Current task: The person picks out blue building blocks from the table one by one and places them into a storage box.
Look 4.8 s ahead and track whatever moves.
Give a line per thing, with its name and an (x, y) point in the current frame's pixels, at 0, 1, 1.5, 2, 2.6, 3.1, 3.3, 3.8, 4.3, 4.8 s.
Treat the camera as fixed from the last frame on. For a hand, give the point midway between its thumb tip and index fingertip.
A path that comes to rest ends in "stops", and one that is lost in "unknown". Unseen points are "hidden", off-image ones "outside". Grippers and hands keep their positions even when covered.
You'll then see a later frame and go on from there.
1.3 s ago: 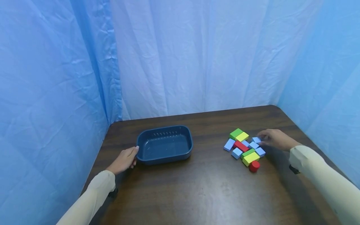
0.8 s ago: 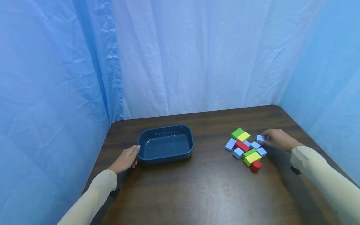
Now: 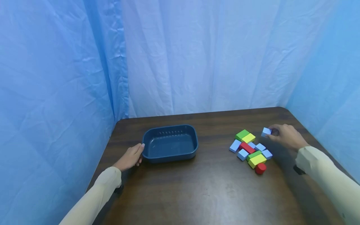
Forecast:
light blue cube block: (266, 133) (253, 130) (245, 130) (239, 130) (233, 131) (227, 131) (224, 132) (216, 133) (212, 133) (204, 133)
right hand: (264, 134) (250, 132) (243, 131) (238, 131) (232, 132) (226, 132) (223, 132) (215, 134) (210, 133) (203, 134)

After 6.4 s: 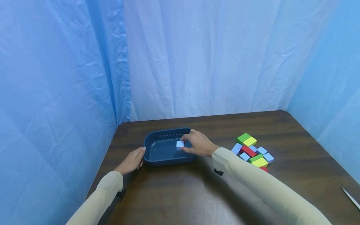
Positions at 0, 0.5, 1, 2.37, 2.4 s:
light blue cube block: (180, 145) (174, 149) (170, 153) stops
right hand: (179, 145) (173, 149) (170, 152) (171, 145) (171, 145)

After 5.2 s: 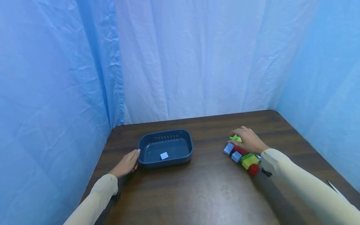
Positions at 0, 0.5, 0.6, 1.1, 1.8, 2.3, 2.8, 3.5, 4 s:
light blue cube block: hidden hidden hidden (253, 149) (255, 147) (255, 144) (253, 139) (245, 136) (240, 136)
right hand: (227, 140) (237, 140) (240, 140) (247, 147) (251, 149) (252, 144) (250, 140) (242, 137) (237, 136)

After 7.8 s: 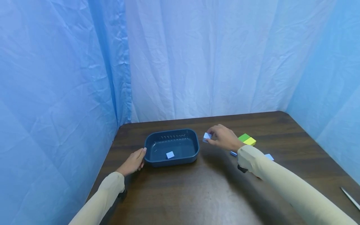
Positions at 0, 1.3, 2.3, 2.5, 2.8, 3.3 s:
light blue cube block: (207, 137) (191, 142) (185, 149) (185, 150) (184, 152) (183, 155)
right hand: (205, 138) (189, 142) (182, 149) (182, 150) (181, 152) (182, 155)

